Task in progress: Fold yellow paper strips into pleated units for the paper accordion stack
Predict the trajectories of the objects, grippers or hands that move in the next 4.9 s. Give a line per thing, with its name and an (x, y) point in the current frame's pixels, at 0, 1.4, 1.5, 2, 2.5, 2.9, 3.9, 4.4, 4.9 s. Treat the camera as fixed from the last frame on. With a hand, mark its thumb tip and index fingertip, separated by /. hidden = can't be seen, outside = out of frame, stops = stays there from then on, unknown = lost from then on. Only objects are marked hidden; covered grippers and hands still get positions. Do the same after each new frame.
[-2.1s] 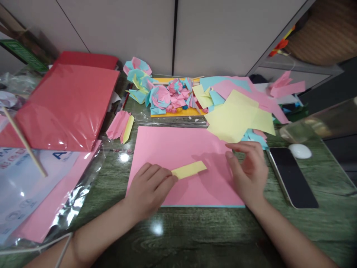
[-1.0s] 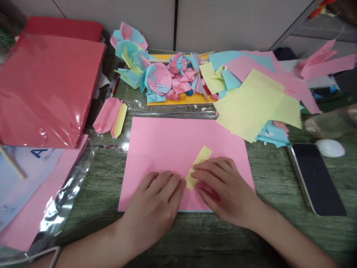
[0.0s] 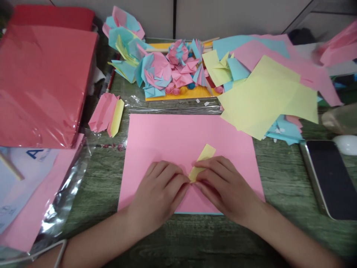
left hand: (188, 185)/(188, 183) (165, 211)/(183, 190) (166, 211)/(184, 190) (168, 216)/(187, 193) (173, 211)/(186, 189) (180, 210)/(187, 187) (184, 209)/(189, 187) (185, 209)/(189, 187) (176, 207)/(189, 187)

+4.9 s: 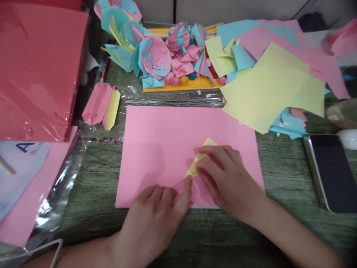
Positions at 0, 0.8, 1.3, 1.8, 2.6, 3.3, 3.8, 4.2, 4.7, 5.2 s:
folded yellow paper strip: (200, 159) (203, 172) (201, 180) (200, 180) (200, 181) (201, 180) (201, 180) (201, 179) (201, 181) (201, 184)
left hand: (176, 201)/(189, 181) (200, 222)/(206, 196) (195, 205)/(199, 176) (193, 202)/(198, 175) (192, 198)/(197, 174) stops
right hand: (205, 173)/(199, 170) (204, 165)/(200, 154) (211, 168)/(205, 154) (210, 176)/(196, 162) (212, 179)/(196, 168) (217, 176)/(200, 163) (212, 173)/(197, 161) stops

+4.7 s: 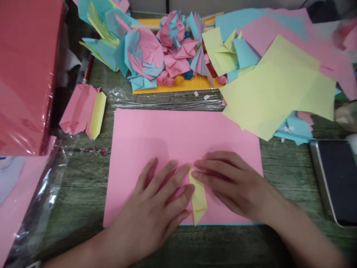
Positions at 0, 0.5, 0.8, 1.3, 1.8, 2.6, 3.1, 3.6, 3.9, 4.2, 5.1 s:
folded yellow paper strip: (199, 197) (199, 200) (198, 198) (199, 199) (200, 204) (199, 202) (194, 184) (189, 169) (193, 182) stops
left hand: (187, 212)/(193, 188) (187, 214)/(193, 188) (187, 214)/(193, 189) (188, 214)/(193, 186) (195, 211)/(199, 176) (202, 215)/(201, 177) (208, 249)/(209, 213) (175, 210)/(188, 204) (175, 210)/(186, 204) (170, 203)/(182, 190) (170, 194)/(180, 185)
right hand: (211, 186)/(194, 175) (211, 187)/(192, 176) (212, 185)/(195, 178) (216, 185)/(196, 181) (218, 183)/(197, 179) (212, 183)/(199, 176) (214, 177)/(199, 169) (218, 183)/(204, 175) (221, 175)/(206, 165) (213, 179)/(213, 178) (215, 186)/(210, 181)

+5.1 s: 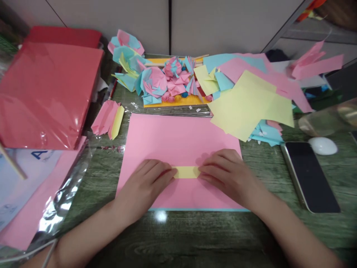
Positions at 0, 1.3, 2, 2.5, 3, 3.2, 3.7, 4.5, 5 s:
left hand: (170, 180)/(178, 173) (169, 175)/(173, 172) (170, 171)/(170, 170) (171, 171)/(169, 171) (172, 170)/(169, 170) (172, 170)/(169, 170) (171, 169)/(168, 169) (168, 170)/(174, 166) (170, 172)/(187, 173)
right hand: (205, 175)/(202, 171) (203, 171)/(201, 172) (201, 170)/(202, 173) stops

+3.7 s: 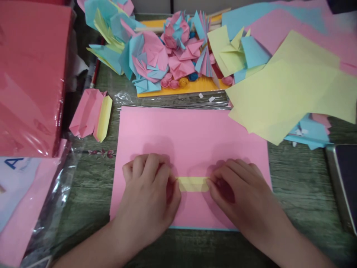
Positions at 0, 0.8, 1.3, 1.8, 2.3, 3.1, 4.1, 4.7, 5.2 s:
left hand: (174, 181)/(171, 181) (170, 183)/(179, 178) (173, 185)/(196, 186) (174, 188)/(192, 187) (184, 212)/(195, 189) (197, 219)/(201, 189) (199, 221)/(197, 188) (196, 221)/(191, 188) (192, 218)/(193, 190)
right hand: (212, 180)/(215, 184) (212, 180)/(223, 184) (212, 180)/(222, 181) (212, 180)/(222, 182) (213, 181)/(221, 181) (210, 183)/(219, 181) (211, 181)/(217, 177) (216, 181)/(219, 177) (216, 182)/(215, 175)

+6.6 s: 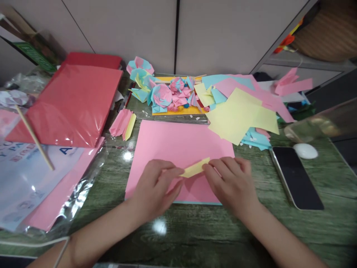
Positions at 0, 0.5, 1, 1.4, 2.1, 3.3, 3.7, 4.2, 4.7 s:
left hand: (177, 179)/(180, 172) (176, 180)/(180, 179) (178, 175)/(183, 172) (178, 173)/(181, 173) (178, 175)/(181, 178) (178, 173)/(180, 178) (178, 171)/(178, 175) (179, 171)/(176, 173) (174, 174)/(192, 169)
right hand: (212, 170)/(208, 173) (204, 172)/(205, 172) stops

